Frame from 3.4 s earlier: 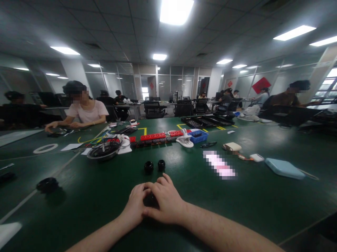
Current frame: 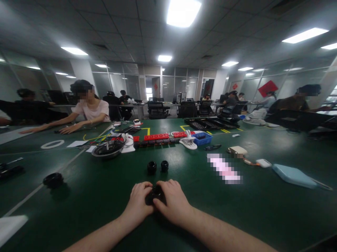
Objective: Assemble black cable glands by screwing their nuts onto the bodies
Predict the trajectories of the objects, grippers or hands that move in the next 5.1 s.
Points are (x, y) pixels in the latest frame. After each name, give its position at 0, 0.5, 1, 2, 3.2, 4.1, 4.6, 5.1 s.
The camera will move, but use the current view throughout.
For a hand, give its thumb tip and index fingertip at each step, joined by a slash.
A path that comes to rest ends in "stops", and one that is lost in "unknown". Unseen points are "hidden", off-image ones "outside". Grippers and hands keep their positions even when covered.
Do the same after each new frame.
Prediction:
right hand: (156, 201)/(156, 187) (155, 201)/(156, 187) (156, 201)/(156, 186) (150, 205)/(153, 181) (150, 214)/(147, 191) (155, 202)/(156, 182) (152, 204)/(155, 184) (154, 200)/(156, 185)

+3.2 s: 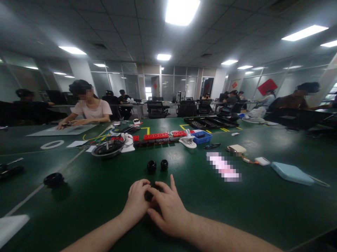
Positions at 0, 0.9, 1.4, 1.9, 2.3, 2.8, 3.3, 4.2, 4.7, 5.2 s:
right hand: (150, 212)/(147, 189) (155, 200)/(156, 180) (152, 202)/(155, 183) (154, 199)/(155, 184) (155, 198)/(156, 185) (156, 199)/(155, 180) (147, 210)/(148, 185) (150, 215)/(146, 189) (157, 204)/(155, 178) (154, 203)/(157, 180)

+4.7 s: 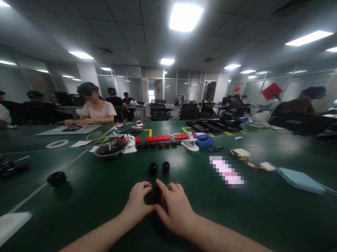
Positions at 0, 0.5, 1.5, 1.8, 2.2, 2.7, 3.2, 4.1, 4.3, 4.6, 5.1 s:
black cable gland: (154, 195) (156, 197) (156, 198) (156, 198) (156, 198) (156, 197) (156, 197) (155, 201) (154, 203) (153, 202) (152, 197)
right hand: (158, 206)/(157, 180) (156, 205)/(158, 182) (154, 205)/(158, 189) (155, 204)/(158, 192) (153, 202)/(158, 192) (154, 200)/(158, 191) (154, 201)/(157, 191) (147, 211)/(152, 185) (144, 219)/(148, 193) (141, 230)/(144, 200) (148, 217)/(148, 190)

